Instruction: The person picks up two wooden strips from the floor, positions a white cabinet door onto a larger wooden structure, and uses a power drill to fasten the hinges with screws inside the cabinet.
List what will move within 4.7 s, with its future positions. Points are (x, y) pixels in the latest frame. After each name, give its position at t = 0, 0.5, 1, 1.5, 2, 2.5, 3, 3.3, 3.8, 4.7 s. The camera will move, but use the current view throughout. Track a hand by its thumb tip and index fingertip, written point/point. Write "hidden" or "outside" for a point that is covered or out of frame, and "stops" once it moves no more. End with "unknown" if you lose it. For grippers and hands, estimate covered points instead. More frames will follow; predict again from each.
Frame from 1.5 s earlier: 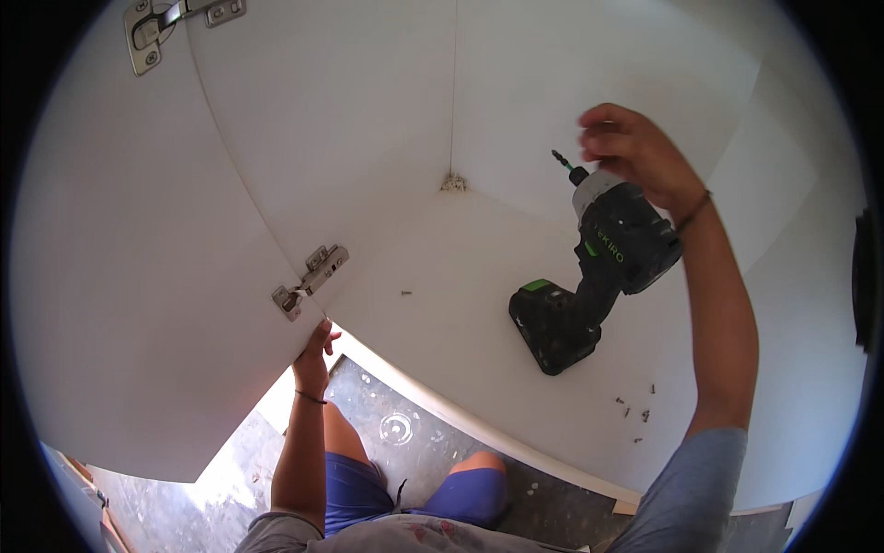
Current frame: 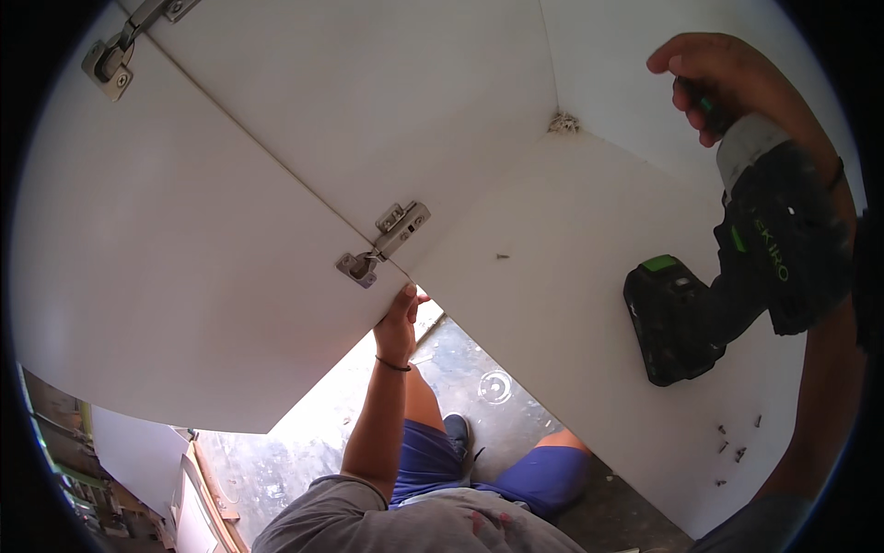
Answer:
black and green cordless drill: (746, 256) (746, 256) (746, 256) (755, 239) (587, 242) (575, 245) (553, 240) (554, 238) (555, 238) (549, 230)
small metal screw: hidden (695, 74) (695, 74) (642, 60) (434, 195) (434, 208) (424, 215) stops
right hand: (695, 62)/(684, 83) (727, 76)/(704, 60) (758, 352)/(769, 272) (715, 257)/(731, 197) (562, 261)/(540, 204) (560, 270)/(529, 209) (542, 259)/(501, 208) (539, 258)/(509, 206) stops

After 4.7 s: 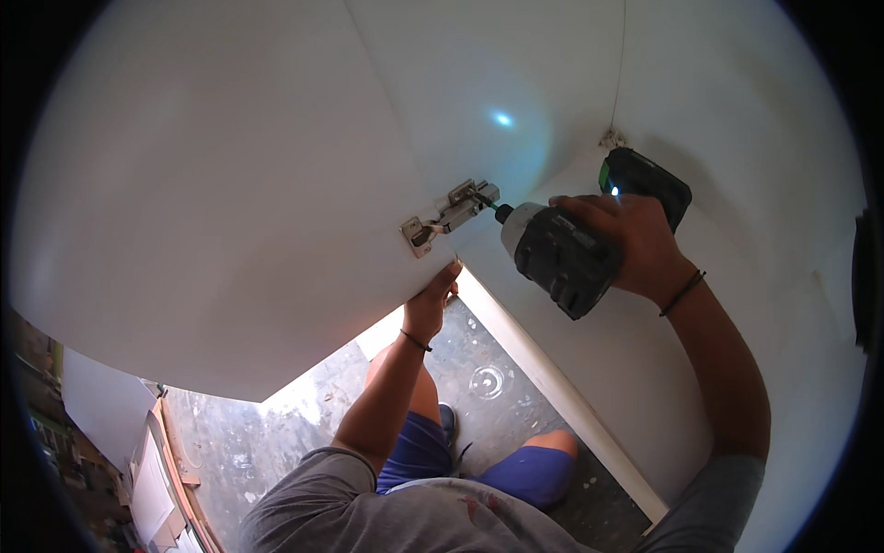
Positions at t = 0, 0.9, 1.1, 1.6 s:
black and green cordless drill: (591, 235) (589, 235) (596, 243) (676, 481)
left hand: (455, 267)/(448, 265) (456, 267)/(449, 262) (455, 261)/(454, 266) (464, 333)/(535, 338)
right hand: (572, 256)/(559, 203) (574, 254)/(556, 203) (585, 259)/(566, 210) (606, 474)/(590, 443)

